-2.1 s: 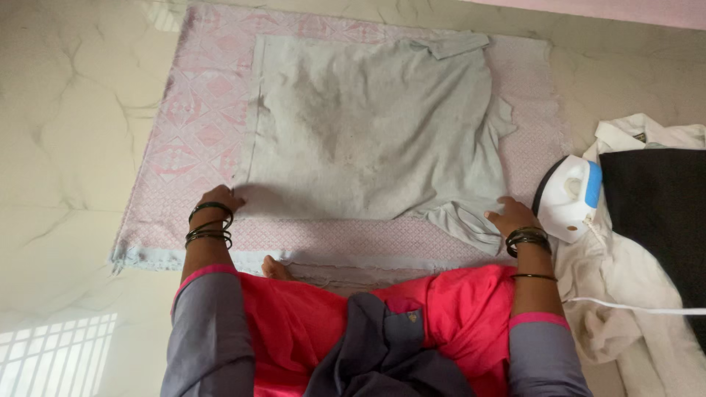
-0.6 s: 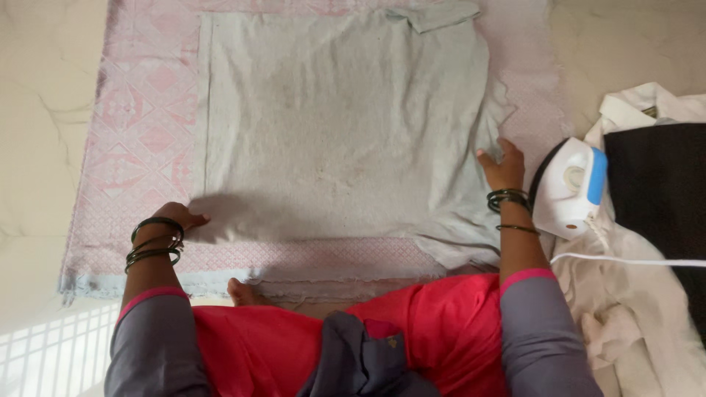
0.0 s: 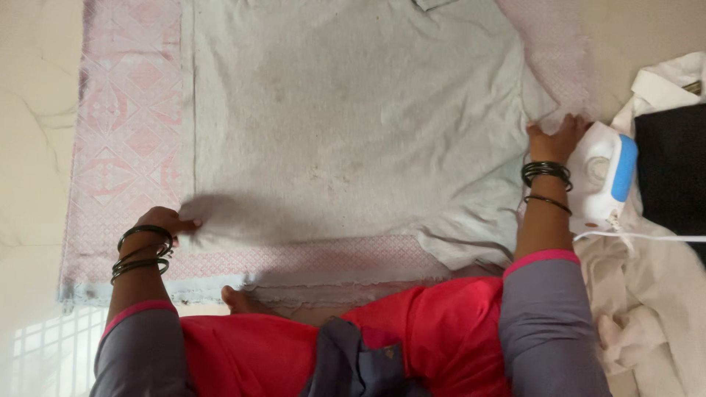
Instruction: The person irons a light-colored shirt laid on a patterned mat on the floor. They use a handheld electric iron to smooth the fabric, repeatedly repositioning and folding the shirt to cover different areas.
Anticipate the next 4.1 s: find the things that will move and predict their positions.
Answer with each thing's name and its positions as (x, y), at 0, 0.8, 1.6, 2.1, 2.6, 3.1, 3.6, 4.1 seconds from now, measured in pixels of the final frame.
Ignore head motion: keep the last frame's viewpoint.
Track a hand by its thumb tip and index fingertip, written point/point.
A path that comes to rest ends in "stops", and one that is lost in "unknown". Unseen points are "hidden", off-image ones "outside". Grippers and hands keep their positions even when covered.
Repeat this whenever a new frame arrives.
light grey shirt: (359, 116) (339, 120) (343, 105) (329, 111) (329, 111) (316, 123) (320, 125) (323, 120)
white and blue electric iron: (602, 176) (602, 176) (602, 176) (567, 168) (577, 154) (544, 121) (399, 156) (493, 146)
left hand: (199, 226)/(177, 238) (182, 235)/(176, 232) (238, 226)/(221, 228) (262, 235)/(248, 226) (379, 262)/(383, 252) (433, 262)/(446, 250) (438, 270)/(452, 263) (439, 273)/(443, 269)
right hand: (533, 123)/(572, 111) (457, 224)/(472, 227) (509, 227)/(531, 213) (541, 174)/(585, 156) (595, 157)/(648, 149) (577, 135)/(628, 118) (449, 161)/(458, 118) (533, 153)/(553, 113)

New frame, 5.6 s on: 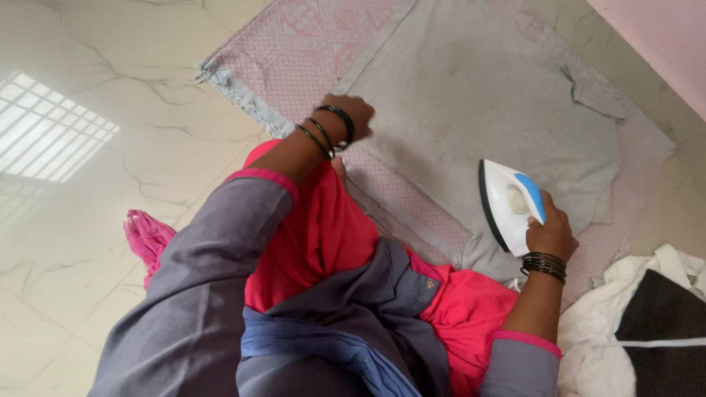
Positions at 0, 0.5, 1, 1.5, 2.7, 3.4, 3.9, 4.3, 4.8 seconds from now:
light grey shirt: (480, 127) (468, 112) (473, 115) (468, 110) (490, 122) (509, 131) (509, 131) (500, 136) (502, 136)
white and blue electric iron: (512, 204) (457, 170) (363, 124) (353, 96) (577, 265) (581, 292) (622, 315) stops
left hand: (366, 134)/(360, 123) (323, 111)/(314, 111) (322, 122)/(314, 122) (322, 127)/(314, 127) (322, 126)/(313, 122) (349, 143)/(347, 127) (348, 146)/(343, 133) (345, 149)/(338, 135) (337, 144)/(325, 127)
right hand: (531, 221)/(546, 192) (484, 188)/(491, 157) (396, 144)/(390, 111) (381, 120)/(385, 84) (570, 269)/(602, 267) (554, 298)/(588, 299) (494, 273)/(497, 277) (479, 272)/(489, 282) (486, 280)/(494, 286)

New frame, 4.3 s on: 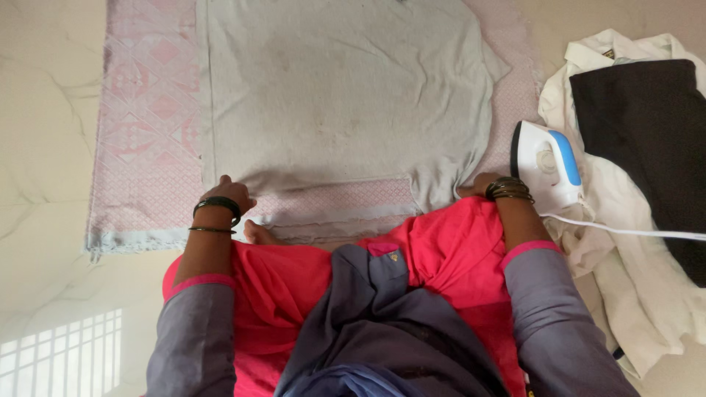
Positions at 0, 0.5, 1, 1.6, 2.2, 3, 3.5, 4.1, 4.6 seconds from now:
light grey shirt: (344, 88) (346, 86) (345, 42) (335, 67) (331, 67) (348, 70) (334, 63) (332, 69) (329, 73)
white and blue electric iron: (546, 165) (546, 165) (546, 165) (546, 165) (546, 165) (546, 165) (546, 165) (535, 138) (420, 132)
left hand: (253, 203)/(242, 195) (246, 203)/(229, 198) (216, 124)/(178, 101) (237, 160)/(213, 142) (259, 176)/(242, 156) (376, 228)/(378, 192) (403, 218)/(412, 194) (442, 211)/(455, 200) (394, 208)/(393, 177)
right hand: (457, 192)/(478, 189) (462, 196)/(478, 193) (521, 97)/(525, 84) (421, 170)/(420, 162) (452, 136)/(453, 133) (466, 99)/(491, 74) (546, 108)/(565, 96) (556, 148)/(581, 138) (440, 135)/(444, 100)

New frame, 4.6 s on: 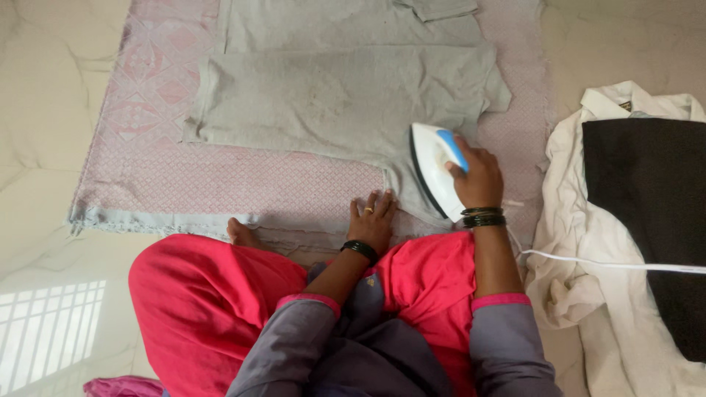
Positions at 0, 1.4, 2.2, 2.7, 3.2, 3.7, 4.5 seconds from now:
white and blue electric iron: (440, 168) (450, 165) (458, 174) (403, 194) (455, 160) (382, 188) (491, 167)
left hand: (390, 229)/(394, 199) (389, 217)/(392, 196) (361, 208)/(357, 199) (363, 208)/(360, 199) (386, 209)/(374, 189) (371, 190)/(346, 175) (390, 213)/(385, 189)
right hand: (447, 167)/(456, 136) (475, 162)/(483, 136) (483, 164)/(495, 136) (433, 182)/(425, 161) (481, 155)/(495, 127) (419, 181)/(407, 161) (513, 165)/(528, 144)

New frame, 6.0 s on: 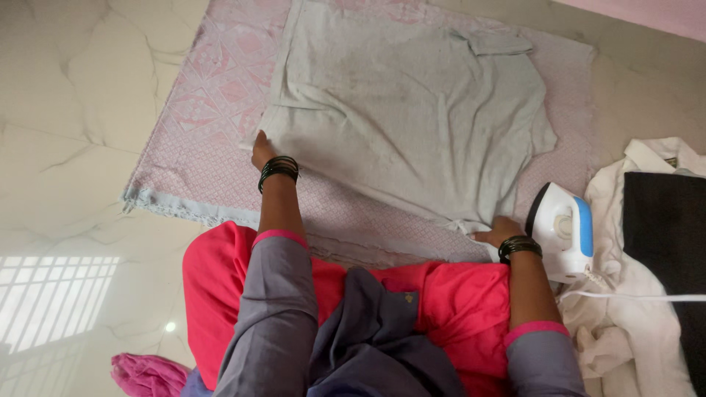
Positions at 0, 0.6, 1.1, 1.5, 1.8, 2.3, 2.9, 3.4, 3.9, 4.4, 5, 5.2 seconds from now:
light grey shirt: (408, 116) (407, 138) (400, 149) (401, 151) (395, 152) (398, 176) (390, 169) (377, 170) (378, 174) (377, 175) (368, 186) (371, 182)
left hand: (262, 133)/(271, 136) (227, 166)/(234, 177) (276, 158)/(259, 159) (264, 168)/(253, 167) (236, 169)/(229, 169) (255, 175)/(239, 163) (415, 263)/(414, 237) (410, 255)/(408, 246) (409, 269)/(408, 245) (408, 267)/(407, 241) (412, 263)/(409, 243) (414, 257)/(410, 240)
right hand: (473, 237)/(500, 222) (473, 252)/(487, 249) (486, 230)/(512, 217) (516, 231)/(525, 204) (516, 244)/(518, 242) (517, 240)/(531, 239) (554, 198)/(564, 194) (507, 157)/(503, 143) (526, 177)/(533, 177) (529, 145)/(538, 137) (507, 88)/(514, 84) (510, 92)/(531, 62)

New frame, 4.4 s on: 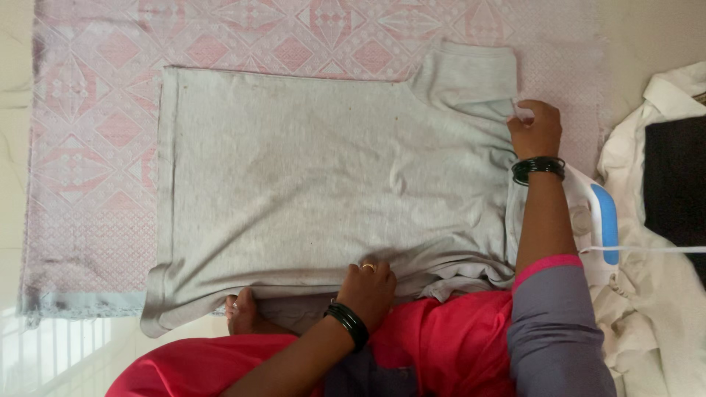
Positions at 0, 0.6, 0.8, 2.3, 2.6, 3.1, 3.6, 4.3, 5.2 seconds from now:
light grey shirt: (342, 182) (339, 193) (342, 189) (331, 167) (318, 175) (333, 182) (325, 181) stops
white and blue electric iron: (590, 221) (590, 221) (590, 221) outside outside (696, 182) (488, 202) (515, 155) (451, 58)
left hand: (388, 311)/(382, 277) (393, 305)/(385, 279) (394, 296)/(387, 274) (522, 257)/(540, 237) (528, 245)/(536, 227) (536, 249)/(558, 240) (475, 295)/(484, 267) (474, 297)/(485, 265) (478, 292)/(486, 258)
right hand: (513, 122)/(523, 108) (476, 48)/(484, 39) (481, 53)/(501, 9) outside (697, 218)/outside (662, 199)/outside (493, 208)/(512, 165) (522, 159)/(552, 127) (468, 47)/(487, 6)

